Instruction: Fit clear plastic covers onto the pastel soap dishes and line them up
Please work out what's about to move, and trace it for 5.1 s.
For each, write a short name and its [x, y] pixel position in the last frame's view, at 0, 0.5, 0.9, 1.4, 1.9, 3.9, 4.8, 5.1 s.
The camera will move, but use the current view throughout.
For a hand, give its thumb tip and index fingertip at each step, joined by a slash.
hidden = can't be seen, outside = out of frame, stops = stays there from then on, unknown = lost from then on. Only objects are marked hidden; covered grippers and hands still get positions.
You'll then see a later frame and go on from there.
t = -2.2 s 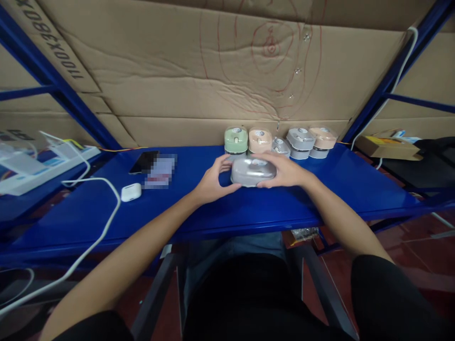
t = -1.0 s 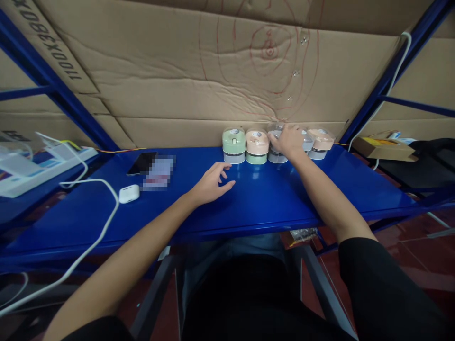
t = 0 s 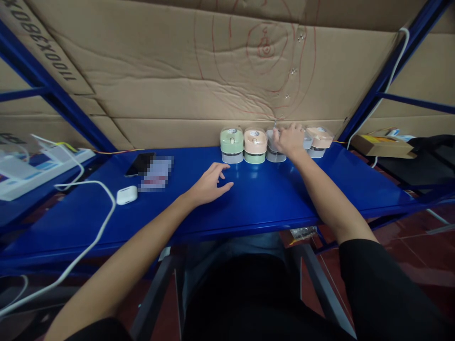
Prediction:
green soap dish with clear cover: [231, 141] [231, 141] [231, 141] [231, 141] [231, 141] [223, 141] [195, 143] [195, 142]
grey soap dish with clear cover: [232, 158] [232, 158] [232, 158] [232, 158] [232, 158] [224, 159] [196, 160] [196, 160]
peach soap dish with clear cover: [255, 142] [255, 142] [255, 142] [255, 142] [255, 142] [247, 142] [220, 144] [219, 144]
green soap dish with clear cover: [255, 158] [255, 158] [255, 158] [255, 158] [255, 158] [247, 159] [221, 161] [222, 162]
grey soap dish with clear cover: [274, 140] [276, 140] [276, 140] [276, 138] [277, 139] [270, 140] [245, 142] [244, 142]
grey soap dish with clear cover: [276, 157] [276, 157] [276, 157] [276, 157] [276, 157] [268, 158] [245, 161] [245, 160]
peach soap dish: [320, 139] [320, 139] [320, 139] [320, 139] [320, 139] [313, 139] [287, 141] [287, 139]
clear plastic cover: [320, 133] [320, 133] [320, 133] [320, 133] [320, 133] [312, 133] [287, 134] [287, 133]
grey soap dish: [316, 152] [316, 152] [316, 152] [316, 152] [316, 152] [308, 153] [286, 156] [287, 150]
grey soap dish: [306, 141] [306, 141] [306, 141] [306, 141] hidden [291, 141] [267, 142] [267, 141]
clear plastic cover: hidden hidden hidden hidden hidden [291, 134] [267, 135] [267, 134]
grey soap dish: hidden hidden hidden hidden hidden [289, 154] [266, 156] [266, 156]
right hand: [273, 129]/[280, 133] [274, 147]/[276, 134] [269, 144]/[274, 135] [273, 145]/[275, 133] [272, 141]/[274, 131] [329, 123]/[309, 134] [292, 132]/[290, 135] [279, 143]/[296, 128]

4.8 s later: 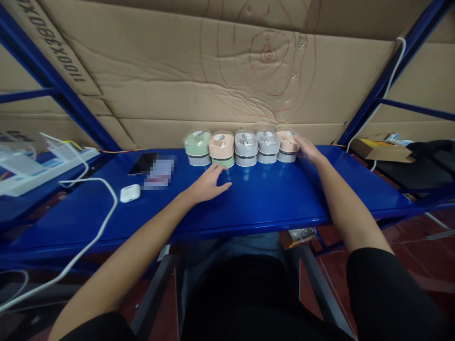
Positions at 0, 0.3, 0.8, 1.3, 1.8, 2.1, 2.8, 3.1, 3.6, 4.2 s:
peach soap dish: [288, 143] [287, 142] [294, 135] [250, 165] [242, 186] [243, 185] [223, 170] [212, 174] [232, 170] [249, 187]
clear plastic cover: [288, 136] [288, 136] [296, 131] [250, 157] [242, 182] [269, 163] [268, 171] [270, 173] [271, 166] [271, 160]
left hand: [230, 183]/[229, 172] [230, 183]/[229, 173] [231, 183]/[229, 172] [232, 183]/[228, 158] [245, 201]/[240, 165] [242, 197]/[245, 182] [225, 177]/[221, 177] [212, 187]/[205, 182] [232, 185]/[227, 173] [247, 204]/[247, 185]
right hand: [293, 134]/[290, 138] [280, 145]/[296, 131] [294, 138]/[305, 131] [266, 176]/[251, 151] [240, 203]/[230, 172] [263, 175]/[260, 158] [267, 186]/[259, 165] [271, 187]/[261, 166] [269, 178]/[264, 159] [266, 174]/[263, 153]

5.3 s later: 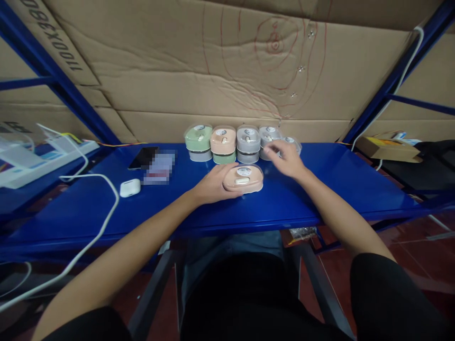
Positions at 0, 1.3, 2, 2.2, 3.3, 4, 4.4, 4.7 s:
peach soap dish: [243, 180] [227, 169] stops
clear plastic cover: [243, 174] [228, 163] stops
grey soap dish: [292, 148] [250, 191] [255, 188] [253, 176] [258, 189] [256, 193] stops
clear plastic cover: [291, 142] [252, 184] [277, 161] [279, 164] [276, 165] [256, 185] stops
left hand: [242, 194]/[239, 165] [248, 208]/[248, 169] [246, 202]/[255, 191] [243, 193]/[249, 180] [251, 206]/[255, 190] [253, 210]/[246, 165] [251, 208]/[248, 169] [250, 209]/[251, 171]

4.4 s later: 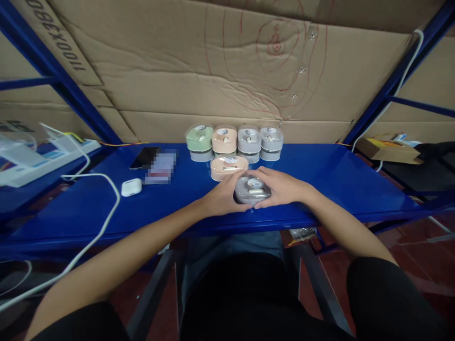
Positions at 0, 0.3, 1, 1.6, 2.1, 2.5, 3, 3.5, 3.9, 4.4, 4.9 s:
peach soap dish: [228, 169] [228, 169] [228, 169] [228, 169] [242, 186] [265, 193] [310, 155] [290, 154] stops
cream soap dish base: hidden hidden hidden [231, 178] [244, 192] [264, 199] hidden hidden hidden hidden hidden
grey soap dish: [252, 192] [254, 193] [252, 193] [223, 157] [238, 170] [267, 180] [314, 144] [292, 139] stops
clear plastic cover: [252, 187] [254, 185] [252, 187] [223, 151] [238, 163] [268, 174] [315, 139] [292, 134] stops
grey soap dish: [272, 139] [272, 139] [272, 139] [272, 139] [272, 139] [272, 139] [272, 139] [272, 139] [270, 140] [275, 134] [240, 178]
clear plastic cover: [272, 133] [272, 133] [272, 133] [272, 133] [272, 133] [272, 133] [272, 133] [272, 133] [269, 134] [276, 129] [240, 172]
left hand: [252, 208]/[249, 169] [250, 209]/[252, 171] [248, 210]/[257, 180] [226, 171]/[219, 139] [236, 185]/[233, 149] [248, 199]/[247, 160] [246, 193]/[246, 168] [245, 194]/[246, 170] [245, 195]/[246, 171] [244, 194]/[246, 171] [237, 185]/[236, 161]
right hand: [254, 210]/[243, 175] [255, 191]/[247, 173] [258, 158]/[267, 129] [240, 161]/[244, 144] [243, 187]/[247, 145] [272, 199]/[271, 165] [305, 155]/[318, 136] [282, 152]/[296, 130] [270, 157]/[269, 129] [278, 145]/[279, 125] [256, 189]/[242, 168]

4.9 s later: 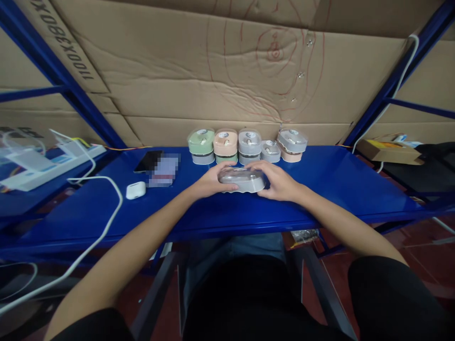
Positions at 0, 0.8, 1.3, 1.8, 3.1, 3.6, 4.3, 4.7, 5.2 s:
grey soap dish: [242, 180] [247, 183] [219, 172] [248, 181] [294, 183] [302, 169] [311, 153] stops
clear plastic cover: [242, 174] [274, 163] [273, 171] [276, 169] [294, 177] [302, 164] [312, 148] stops
grey soap dish: [270, 152] [270, 152] [270, 152] [270, 152] [270, 152] [270, 152] [268, 154] [282, 176] [255, 192]
clear plastic cover: [270, 146] [270, 146] [270, 146] [270, 146] [270, 146] [270, 146] [268, 147] [282, 168] [269, 164]
left hand: [238, 187]/[237, 164] [246, 197]/[248, 187] [222, 180]/[216, 176] [244, 196]/[242, 180] [249, 201]/[241, 166] [248, 199]/[243, 170] [249, 200]/[246, 172] [250, 200]/[247, 171] [248, 210]/[254, 177]
right hand: [257, 191]/[243, 171] [269, 173]/[266, 160] [274, 188]/[265, 165] [271, 182]/[265, 162] [292, 190]/[288, 168] unknown

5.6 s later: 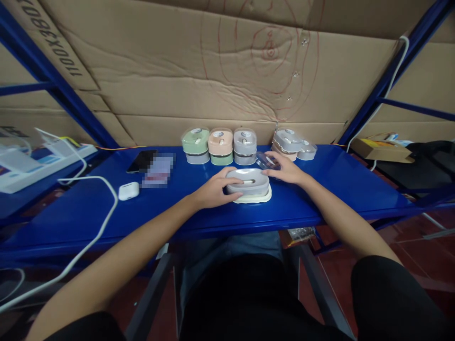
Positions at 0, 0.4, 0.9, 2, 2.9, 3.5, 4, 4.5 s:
peach soap dish: [285, 153] [285, 153] [285, 153] [285, 153] [285, 153] [285, 153] [265, 155] hidden
grey soap dish: [288, 141] [288, 141] [288, 141] [288, 141] [288, 141] [288, 141] [267, 142] [271, 140]
clear plastic cover: [288, 135] [288, 135] [288, 135] [288, 135] [288, 135] [288, 135] [267, 135] [270, 134]
grey soap dish: [307, 152] [307, 152] [307, 152] [307, 152] [307, 152] [307, 152] [285, 151] [286, 151]
clear plastic cover: [308, 147] [308, 147] [308, 147] [308, 147] [308, 147] [308, 147] [285, 146] [286, 146]
grey soap dish: [247, 182] [223, 170] [252, 186] [252, 191] [337, 171] [321, 151] [303, 151] [303, 150]
clear plastic cover: [268, 161] [270, 168] [272, 155] [252, 184] [336, 165] [321, 146] [303, 146] [303, 145]
left hand: [241, 195]/[244, 185] [222, 181]/[219, 174] [246, 201]/[248, 190] [247, 206]/[241, 165] [245, 199]/[242, 170] [244, 198]/[243, 171] [245, 198]/[243, 172] [244, 199]/[244, 177]
right hand: [261, 172]/[261, 154] [268, 181]/[263, 161] [265, 166]/[267, 145] [257, 202]/[237, 178] [330, 176]/[336, 159] [322, 144]/[320, 142] [305, 139]/[306, 140] [243, 161]/[238, 134]

